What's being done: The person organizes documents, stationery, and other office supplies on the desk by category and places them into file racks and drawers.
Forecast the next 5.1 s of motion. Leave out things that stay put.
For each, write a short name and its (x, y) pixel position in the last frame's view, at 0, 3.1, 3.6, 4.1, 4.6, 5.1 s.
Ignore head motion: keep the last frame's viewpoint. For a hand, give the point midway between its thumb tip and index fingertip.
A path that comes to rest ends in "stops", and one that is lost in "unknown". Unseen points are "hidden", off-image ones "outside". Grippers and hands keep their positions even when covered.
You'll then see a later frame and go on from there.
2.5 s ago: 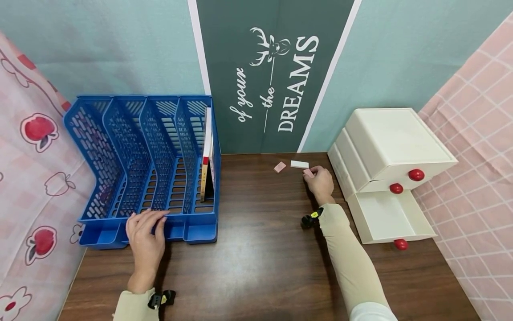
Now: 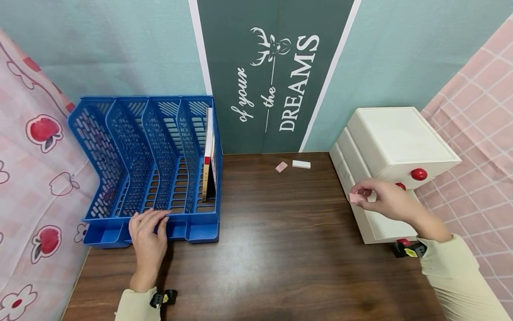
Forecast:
pink eraser: (355, 197) hidden (375, 235) stops

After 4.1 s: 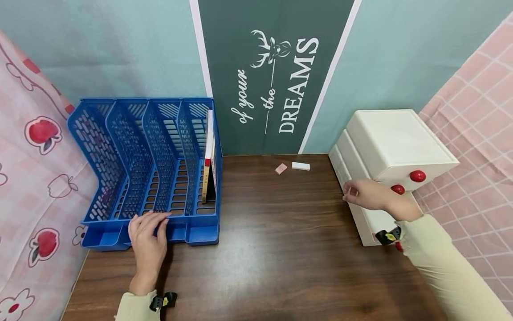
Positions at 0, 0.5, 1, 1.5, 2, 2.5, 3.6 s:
pink eraser: (281, 169) (281, 169) (281, 169) (278, 170) (278, 173) (279, 177) (326, 190)
right hand: (352, 200) (311, 182) (287, 163) (282, 169) (283, 173) (284, 178) (331, 194)

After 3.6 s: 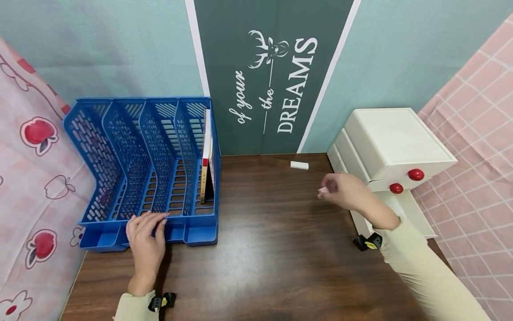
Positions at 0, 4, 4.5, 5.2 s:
pink eraser: (324, 191) (371, 231) stops

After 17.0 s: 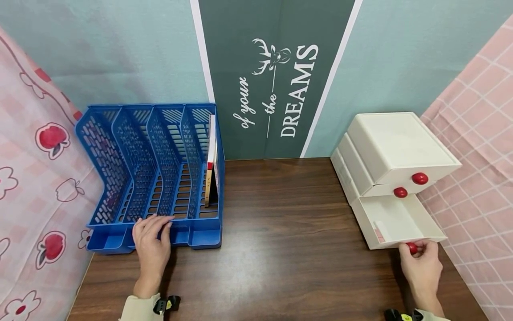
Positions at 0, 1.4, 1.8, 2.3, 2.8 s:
cream drawer with red knob: (398, 222) (391, 212) (388, 208) (385, 204) (382, 201)
right hand: (421, 249) (410, 227) (404, 218) (399, 209) (396, 204)

